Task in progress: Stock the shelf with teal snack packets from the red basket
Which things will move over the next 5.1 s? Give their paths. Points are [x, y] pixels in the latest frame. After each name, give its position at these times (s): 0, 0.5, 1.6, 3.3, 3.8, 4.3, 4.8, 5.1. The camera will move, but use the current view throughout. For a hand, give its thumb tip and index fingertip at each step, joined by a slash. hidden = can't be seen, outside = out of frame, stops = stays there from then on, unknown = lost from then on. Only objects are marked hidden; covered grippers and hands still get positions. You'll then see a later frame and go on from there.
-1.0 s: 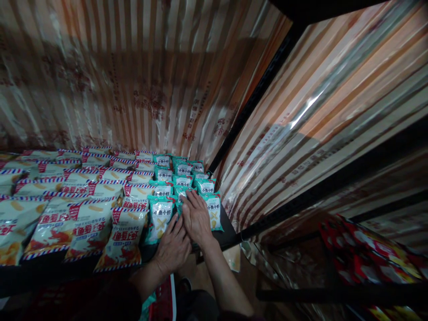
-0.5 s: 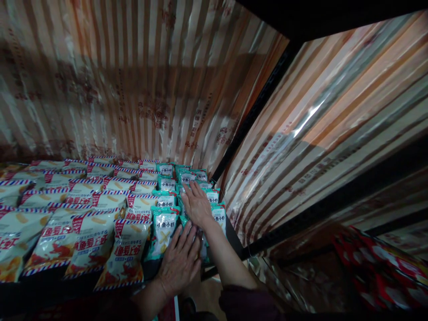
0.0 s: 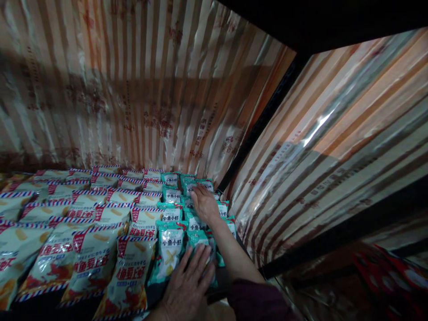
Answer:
left hand: [209, 282]/[214, 262] [211, 280]/[212, 264] [212, 291]/[216, 266] unknown
right hand: [192, 193]/[192, 188] [189, 187]/[189, 181] [191, 186]/[190, 182] outside unknown

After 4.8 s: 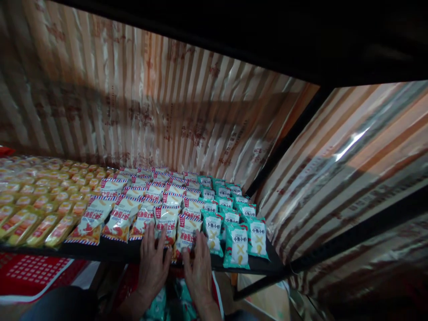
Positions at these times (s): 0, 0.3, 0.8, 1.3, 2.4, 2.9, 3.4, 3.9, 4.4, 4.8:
left hand: [168, 249]/[167, 229] [166, 250]/[170, 232] [162, 251]/[171, 234] [161, 247]/[170, 234] [172, 233]/[177, 217] [178, 234]/[182, 219] [181, 237]/[185, 225] [178, 238]/[185, 224] [166, 240]/[173, 224] [158, 248]/[168, 231]
right hand: [187, 251]/[197, 233] [178, 248]/[194, 232] [186, 240]/[199, 226] [184, 240]/[197, 226] [181, 238]/[193, 224] [181, 238]/[193, 224] [182, 240]/[193, 225] [181, 240]/[193, 225] [180, 239]/[191, 224] [179, 237]/[192, 223]

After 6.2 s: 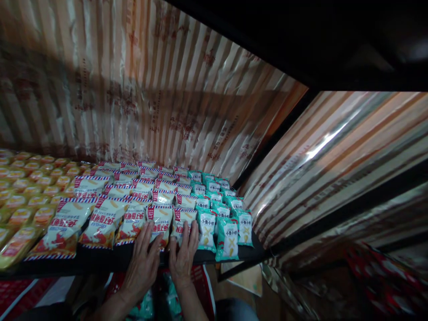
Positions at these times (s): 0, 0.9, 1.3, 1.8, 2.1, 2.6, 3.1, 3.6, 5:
left hand: [154, 250]/[163, 233] [155, 245]/[163, 225] [146, 250]/[154, 229] [131, 249]/[139, 227] [131, 248]/[138, 228] [128, 249]/[136, 231] [128, 250]/[136, 234] [129, 249]/[137, 230] [132, 249]/[140, 234]
right hand: [174, 239]/[186, 224] [173, 234]/[179, 216] [158, 238]/[162, 219] [144, 227]/[141, 210] [138, 215]/[137, 204] [137, 214]/[137, 200] [137, 211]/[139, 199] stops

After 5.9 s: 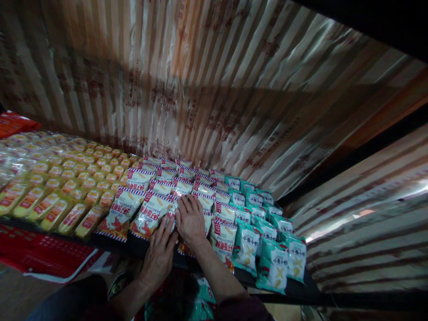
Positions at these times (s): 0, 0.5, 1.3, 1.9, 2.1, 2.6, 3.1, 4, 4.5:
left hand: [169, 243]/[179, 231] [163, 227]/[167, 209] [167, 228]/[173, 211] [191, 256]/[190, 235] [192, 254]/[194, 237] [195, 257]/[201, 241] [216, 287]/[226, 271] [219, 281]/[226, 263] [218, 283]/[227, 266]
right hand: [177, 210]/[177, 199] [177, 210]/[177, 199] [179, 211]/[179, 200] [193, 213]/[189, 199] [198, 215]/[196, 201] [202, 212]/[205, 200] [223, 275]/[226, 255] [224, 276]/[229, 256] [228, 276]/[233, 256]

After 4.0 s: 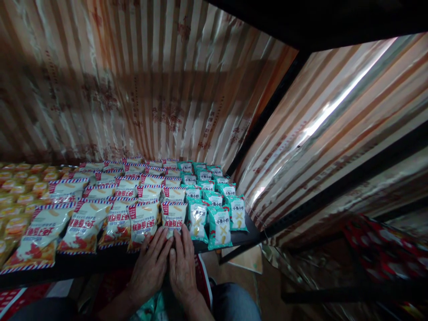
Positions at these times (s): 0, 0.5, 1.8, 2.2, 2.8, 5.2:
teal snack packet: hidden hidden hidden [156, 288] [157, 301] [145, 312]
right hand: [173, 251]/[177, 231] [175, 249]/[179, 230] [170, 308]/[167, 306] unknown

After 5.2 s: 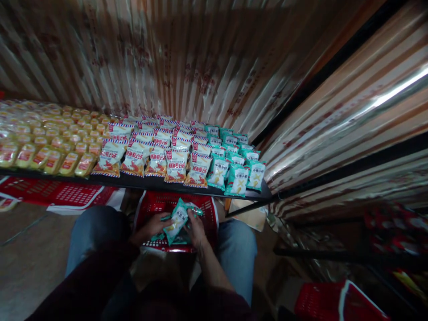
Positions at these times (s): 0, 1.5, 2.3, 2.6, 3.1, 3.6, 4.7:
left hand: [175, 222]/[173, 217] [170, 215]/[164, 224] [171, 219]/[163, 225] [172, 225]/[163, 229] [177, 213]/[170, 218] [170, 222]/[164, 228] [172, 227]/[164, 216]
right hand: [190, 211]/[188, 211] [194, 212]/[192, 214] [195, 213]/[195, 213] [199, 210]/[197, 209] unknown

